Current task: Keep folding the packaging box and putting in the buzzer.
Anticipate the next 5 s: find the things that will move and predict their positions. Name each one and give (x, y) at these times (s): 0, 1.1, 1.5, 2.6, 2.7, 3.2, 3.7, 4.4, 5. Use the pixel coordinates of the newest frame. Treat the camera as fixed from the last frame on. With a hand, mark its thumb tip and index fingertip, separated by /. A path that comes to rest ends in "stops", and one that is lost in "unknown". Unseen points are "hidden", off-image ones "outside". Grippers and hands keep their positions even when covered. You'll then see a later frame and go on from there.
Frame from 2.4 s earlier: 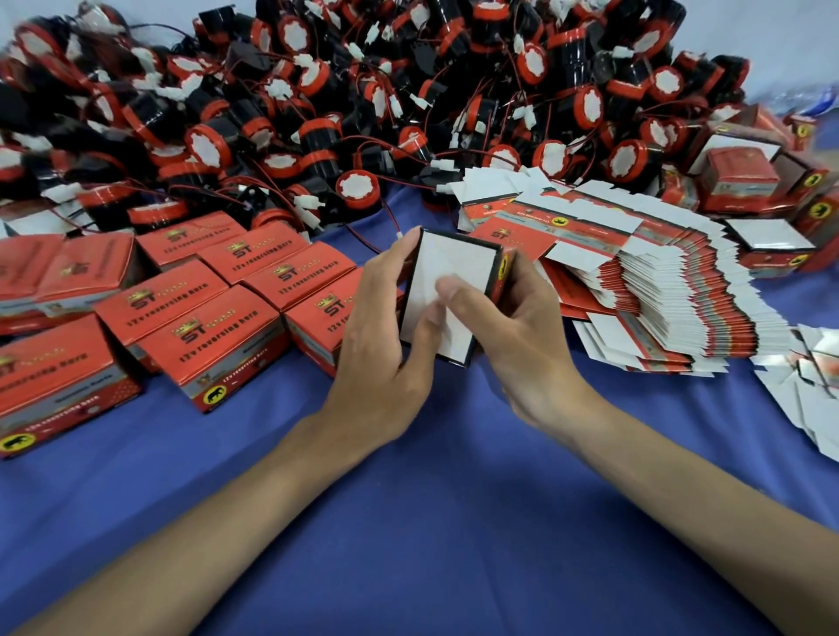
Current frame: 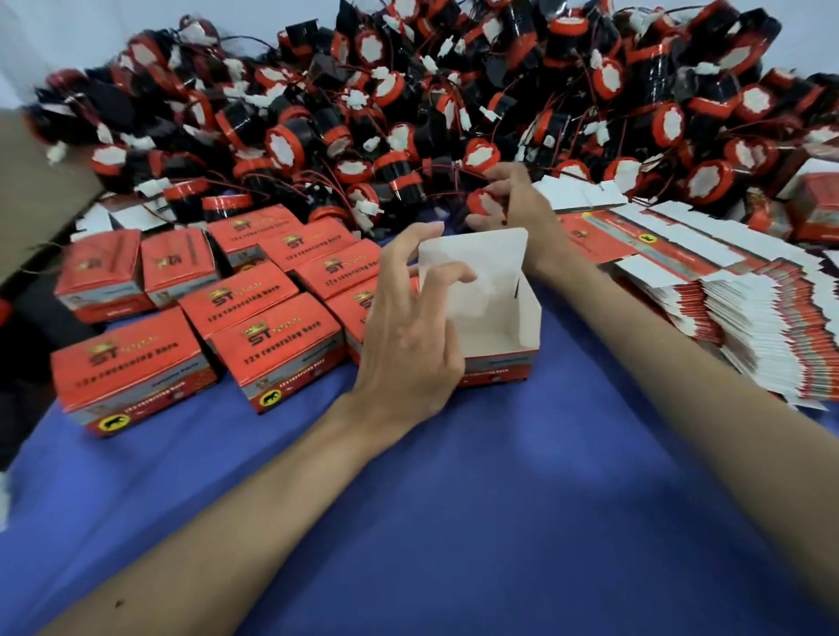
red cardboard packaging box: (480, 321) (496, 295) (496, 295) (490, 315) (486, 300) (496, 310) (504, 312) (522, 319) (531, 321)
red and black buzzer: (488, 207) (565, 387) (554, 347) (559, 316) (579, 289) (518, 278) (502, 293) (527, 310) (536, 323)
left hand: (425, 314)/(461, 265) (595, 420)/(555, 312) (591, 376)/(519, 292) (559, 344)/(498, 266) (536, 329)/(468, 244) (480, 314)/(473, 303) (479, 330)/(473, 282) (504, 334)/(502, 272) (501, 333)/(490, 271)
right hand: (480, 205)/(488, 169) (627, 347)/(577, 272) (631, 341)/(553, 261) (526, 346)/(549, 252) (547, 313)/(570, 235) (502, 293)/(523, 222) (508, 322)/(490, 252) (524, 316)/(520, 248) (592, 315)/(567, 306)

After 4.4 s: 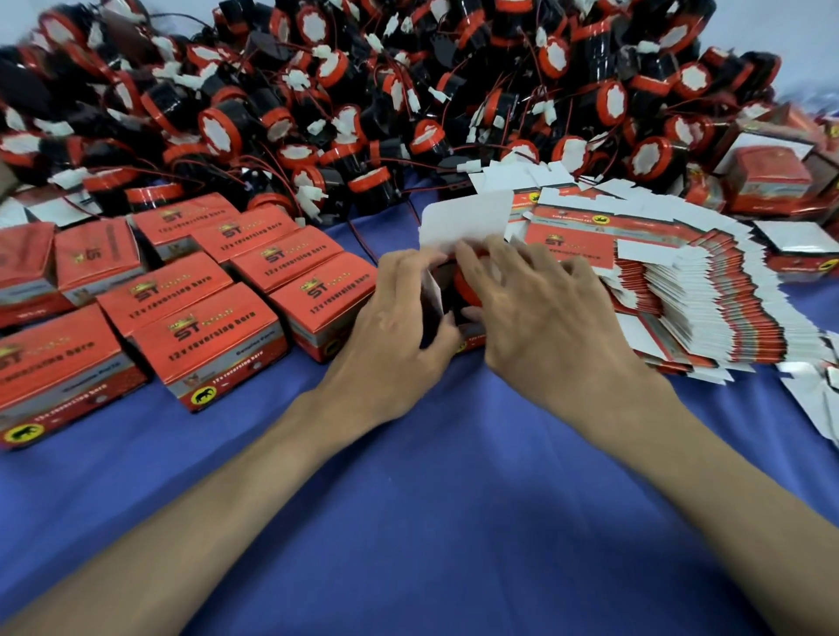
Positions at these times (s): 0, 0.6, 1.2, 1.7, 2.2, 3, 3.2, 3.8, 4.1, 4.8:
red cardboard packaging box: (465, 299) (474, 300) (475, 305) (467, 301) (457, 297) (462, 314) (461, 316) (461, 313) (461, 312) (455, 310)
left hand: (449, 315)/(445, 253) (445, 314)/(433, 251) (443, 313)/(433, 253) (438, 308)/(429, 248) (444, 280)/(457, 252) (453, 278)/(459, 263) (446, 294)/(458, 261) (440, 312)/(453, 276) (441, 305)/(453, 272) (449, 315)/(457, 279)
right hand: (467, 296)/(461, 227) (535, 292)/(513, 285) (504, 305)/(520, 304) (489, 298)/(522, 307) (462, 300)/(460, 272) (493, 263)/(477, 257) (480, 285)/(471, 252) (482, 303)/(469, 276) (490, 293)/(476, 273) (484, 287)/(478, 281)

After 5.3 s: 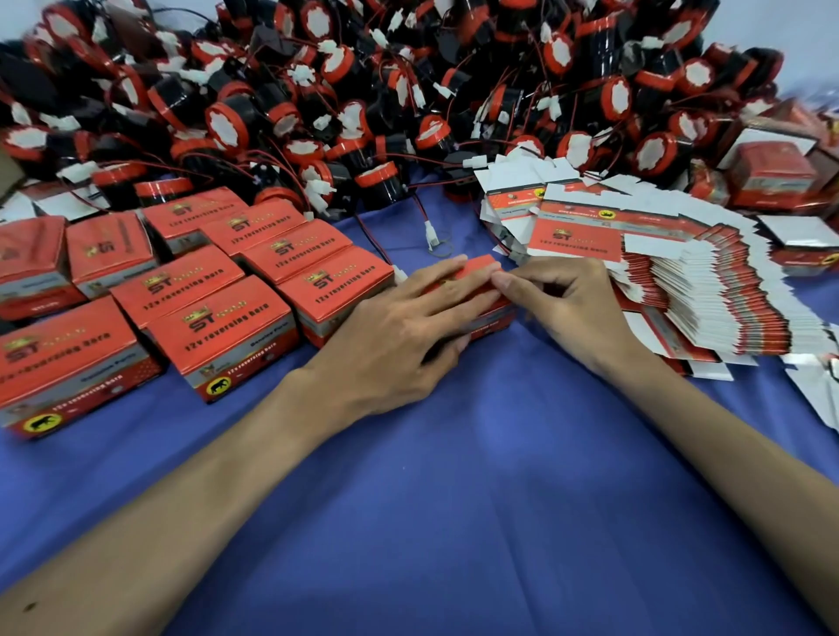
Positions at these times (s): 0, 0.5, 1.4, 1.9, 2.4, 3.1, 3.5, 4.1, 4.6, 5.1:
red cardboard packaging box: (469, 299) (480, 314) (276, 215) stops
red cardboard packaging box: (600, 223) (606, 216) (433, 230) (485, 184) (479, 241) (467, 273) (486, 266) (453, 267) (456, 274) (481, 260)
left hand: (465, 327)/(494, 279) (475, 310)/(480, 283) (501, 325)/(473, 270) (440, 248)/(329, 177) (446, 271)/(446, 257) (447, 292)/(426, 350) (483, 294)/(464, 358) (445, 311)/(438, 278) (417, 269)/(437, 198) (498, 325)/(464, 225)
right hand: (492, 272)/(487, 284) (532, 233)/(534, 242) (515, 266)/(466, 226) (567, 221)/(536, 224) (492, 240)/(517, 176) (442, 296)/(470, 225) (461, 286)/(447, 267) (424, 326)/(444, 232) (486, 275)/(513, 179) (523, 272)/(502, 253)

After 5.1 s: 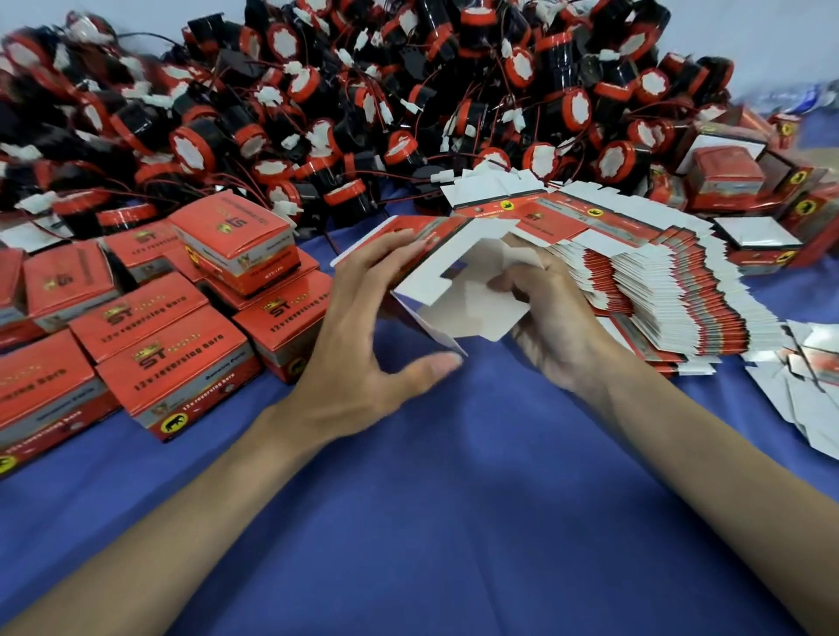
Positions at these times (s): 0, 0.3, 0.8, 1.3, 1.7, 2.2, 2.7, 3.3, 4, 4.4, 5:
red cardboard packaging box: (446, 275) (442, 287) (442, 290) (445, 320) (435, 303) (427, 309) (437, 313) (437, 318) (433, 320) (420, 316) (433, 327)
left hand: (459, 341)/(423, 243) (444, 328)/(398, 252) (434, 312)/(359, 205) (428, 313)/(382, 283) (418, 301)/(355, 258) (426, 299)/(356, 275) (441, 299)/(393, 292) (385, 286)/(398, 313) (420, 311)/(416, 273) (416, 311)/(415, 283) (439, 321)/(444, 279)
right hand: (486, 285)/(460, 270) (475, 304)/(440, 269) (492, 290)/(465, 239) (508, 268)/(454, 243) (471, 265)/(475, 234) (478, 254)/(456, 240) (476, 247)/(468, 289) (449, 269)/(415, 245) (463, 293)/(431, 256) (440, 281)/(426, 246) (463, 263)/(445, 243)

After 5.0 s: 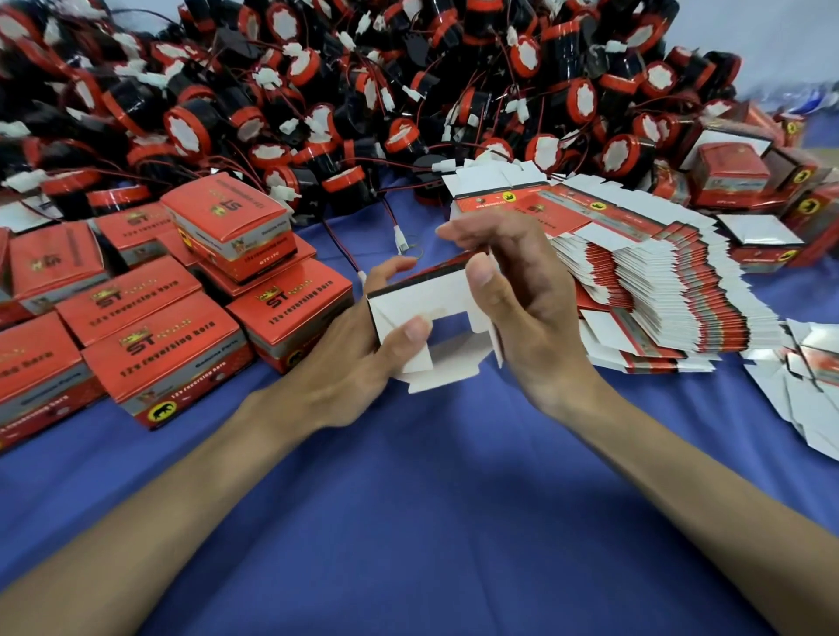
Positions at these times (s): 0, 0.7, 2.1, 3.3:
red cardboard packaging box: (433, 317) (398, 286) (413, 299) (420, 273)
left hand: (439, 311)/(444, 269) (376, 259)/(391, 261) (376, 264)/(405, 256) (373, 253)/(398, 250)
right hand: (465, 252)/(446, 231) (432, 281)/(432, 200) (424, 287)/(440, 233) (421, 302)/(446, 233)

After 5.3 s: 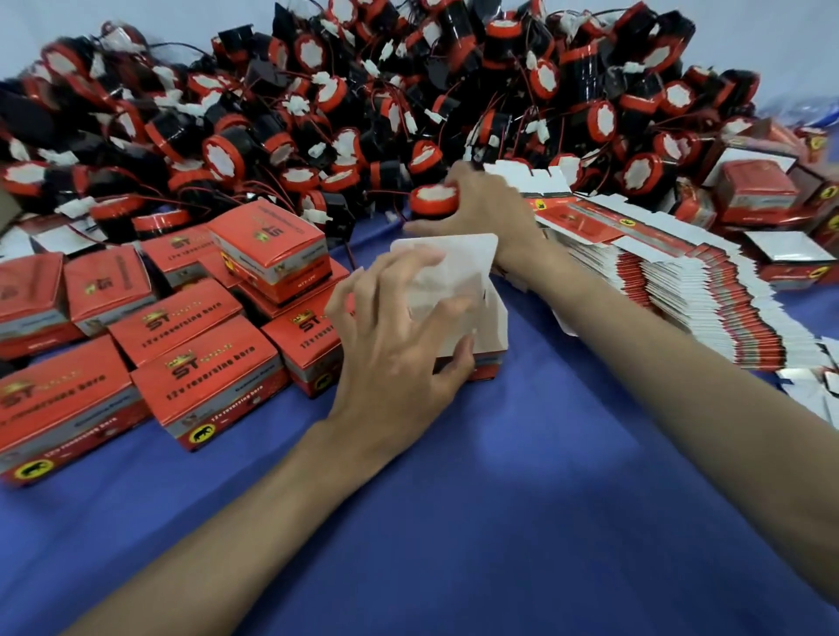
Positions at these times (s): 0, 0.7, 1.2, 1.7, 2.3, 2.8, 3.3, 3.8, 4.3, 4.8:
red cardboard packaging box: (456, 315) (447, 278) (447, 278) (447, 278) (447, 278) (447, 278) (447, 278) (447, 278) (445, 299) (462, 311)
red and black buzzer: (434, 203) (492, 292) (450, 317) (432, 318) (466, 352) (390, 280) (467, 334) (455, 323) (479, 279) (472, 267)
left hand: (461, 327)/(463, 300) (498, 359)/(452, 273) (517, 390)/(461, 266) (468, 334)/(414, 254) (486, 369)/(469, 290) (426, 296)/(351, 231) (484, 345)/(454, 276) (454, 330)/(434, 274) (473, 310)/(437, 253) (442, 340)/(429, 288)
right hand: (409, 219)/(445, 186) (441, 324)/(494, 259) (471, 335)/(482, 248) (517, 290)/(520, 280) (537, 244)/(563, 227) (518, 282)/(523, 316) (493, 281)/(490, 254) (422, 362)/(459, 251) (456, 303)/(468, 225) (462, 294)/(452, 251)

